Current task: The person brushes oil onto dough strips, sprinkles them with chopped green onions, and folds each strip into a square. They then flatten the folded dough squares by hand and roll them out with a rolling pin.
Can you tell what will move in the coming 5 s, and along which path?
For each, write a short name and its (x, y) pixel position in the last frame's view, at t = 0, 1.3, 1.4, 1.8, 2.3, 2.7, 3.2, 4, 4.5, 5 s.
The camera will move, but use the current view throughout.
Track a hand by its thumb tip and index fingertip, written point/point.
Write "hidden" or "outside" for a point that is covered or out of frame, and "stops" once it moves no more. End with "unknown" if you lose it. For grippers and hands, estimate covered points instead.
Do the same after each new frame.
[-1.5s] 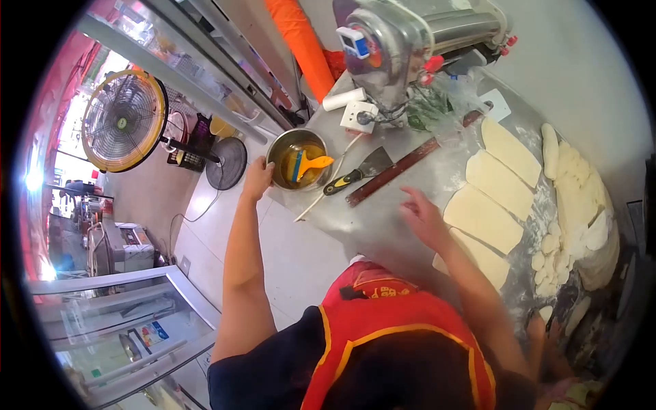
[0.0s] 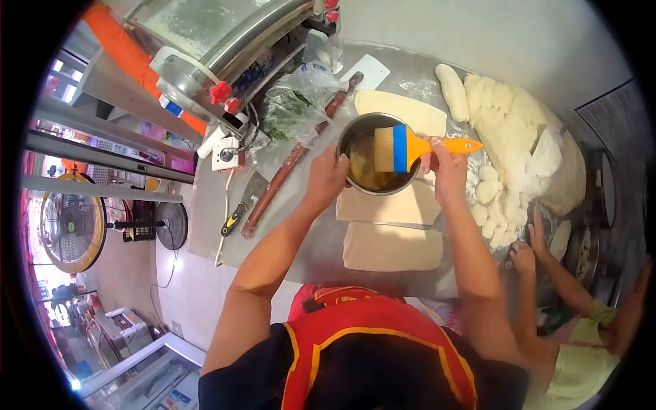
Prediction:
metal pot of oil: (378, 155) (294, 193) (293, 197) (285, 211) (272, 225) (249, 227) (206, 222) (197, 216) (197, 213) (192, 206)
orange and blue pastry brush: (415, 149) (444, 168) (447, 176) (445, 214) (454, 264) (398, 248) (396, 199) (464, 169) (428, 117) (296, 136)
left hand: (346, 154)/(345, 160) (265, 210)/(269, 215) (264, 215)/(269, 221) (256, 223)/(256, 234) (244, 231)/(247, 238) (222, 236)/(226, 241) (185, 239)/(188, 239) (184, 238)/(186, 237) (184, 239)/(186, 239) (182, 227)/(185, 230)
right hand: (434, 140)/(425, 141) (455, 164)/(448, 170) (466, 172)/(456, 179) (459, 216)/(450, 219) (463, 269)/(455, 273) (410, 254)/(401, 262) (408, 200)/(402, 212) (475, 168)/(469, 176) (436, 114)/(435, 121) (307, 122)/(301, 125)

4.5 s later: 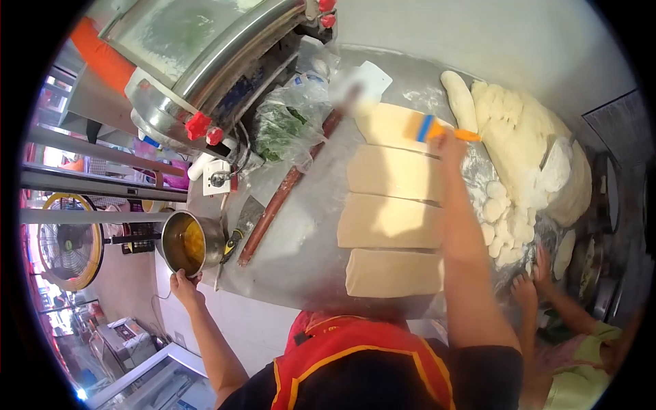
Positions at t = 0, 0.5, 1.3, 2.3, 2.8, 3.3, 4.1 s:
metal pot of oil: (191, 243) (184, 236) (183, 226) stops
orange and blue pastry brush: (435, 130) (289, 164) (190, 224) stops
left hand: (180, 269)/(182, 269) (177, 257)/(180, 259) (172, 242)/(175, 244) (301, 228)/(295, 217) (316, 211)/(313, 203) (328, 182)/(328, 174) (330, 179)/(331, 174)
right hand: (443, 128)/(442, 136) (301, 154)/(295, 155) (243, 219)/(249, 203) (314, 89)/(313, 90) (314, 86)/(314, 85) (396, 126)/(392, 123) (426, 126)/(424, 122)

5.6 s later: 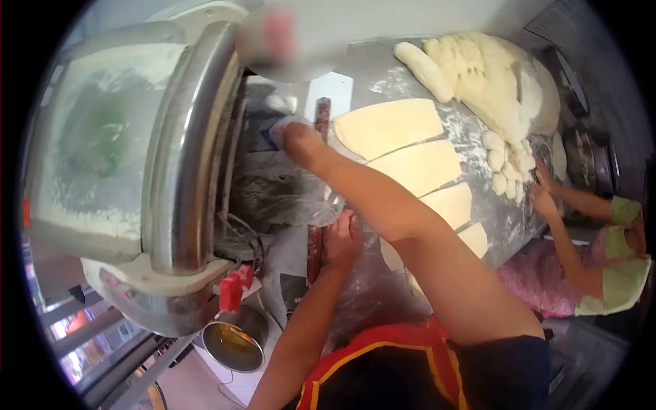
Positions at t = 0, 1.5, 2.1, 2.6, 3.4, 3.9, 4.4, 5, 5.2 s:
right hand: (287, 139)/(281, 138) (479, 247)/(477, 240) (474, 264)/(471, 257) (469, 210)/(465, 203) (314, 184)/(302, 176) (271, 176)/(266, 170) (275, 178)/(274, 171) (263, 192)/(262, 183) (301, 185)/(300, 181)

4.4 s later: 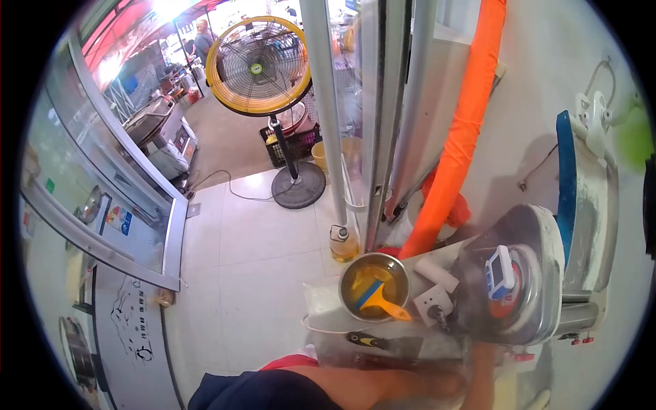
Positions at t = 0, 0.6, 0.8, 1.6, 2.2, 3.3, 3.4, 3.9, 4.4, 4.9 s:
handful of chopped green onions: hidden hidden (497, 354) (509, 396) outside outside stops
pinch of chopped green onions: hidden hidden hidden hidden hidden hidden hidden hidden (488, 383) outside
left hand: (454, 386)/(457, 384) (446, 389)/(447, 387) (457, 395)/(463, 389) (458, 397)/(463, 390) stops
right hand: (494, 333)/(496, 330) (492, 328)/(493, 325) (503, 360)/(501, 356) (508, 402)/(512, 403) outside/(486, 409) outside outside/(489, 408) (488, 334)/(487, 332) (493, 383)/(495, 378) outside

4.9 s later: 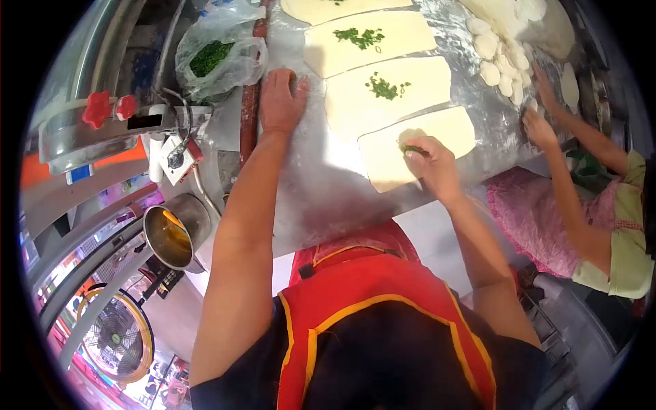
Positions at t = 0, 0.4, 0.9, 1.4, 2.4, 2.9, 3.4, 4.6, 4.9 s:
right hand: (414, 153)/(411, 142) (394, 183)/(406, 148) (425, 168)/(442, 140) (352, 120)/(369, 88) (322, 80)/(331, 49) (325, 26)/(339, 0) (320, 13)/outside (311, 1)/outside (321, 9)/outside

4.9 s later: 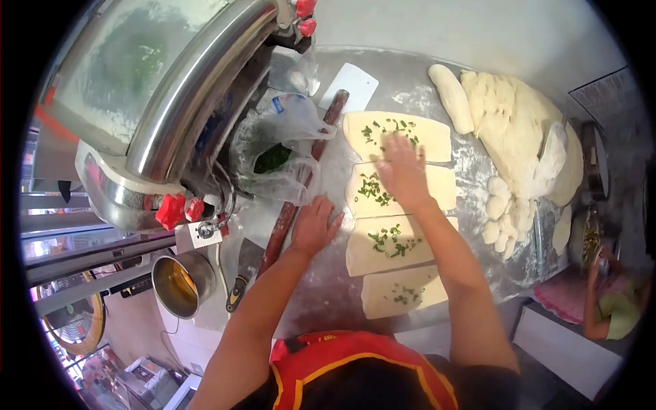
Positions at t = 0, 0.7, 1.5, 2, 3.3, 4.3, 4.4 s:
right hand: (378, 156)/(391, 135) (348, 139)/(351, 128) (411, 146)/(414, 139) (426, 143)/(427, 141) (411, 202)/(417, 182) (426, 285)/(430, 271) (442, 290)/(445, 280)

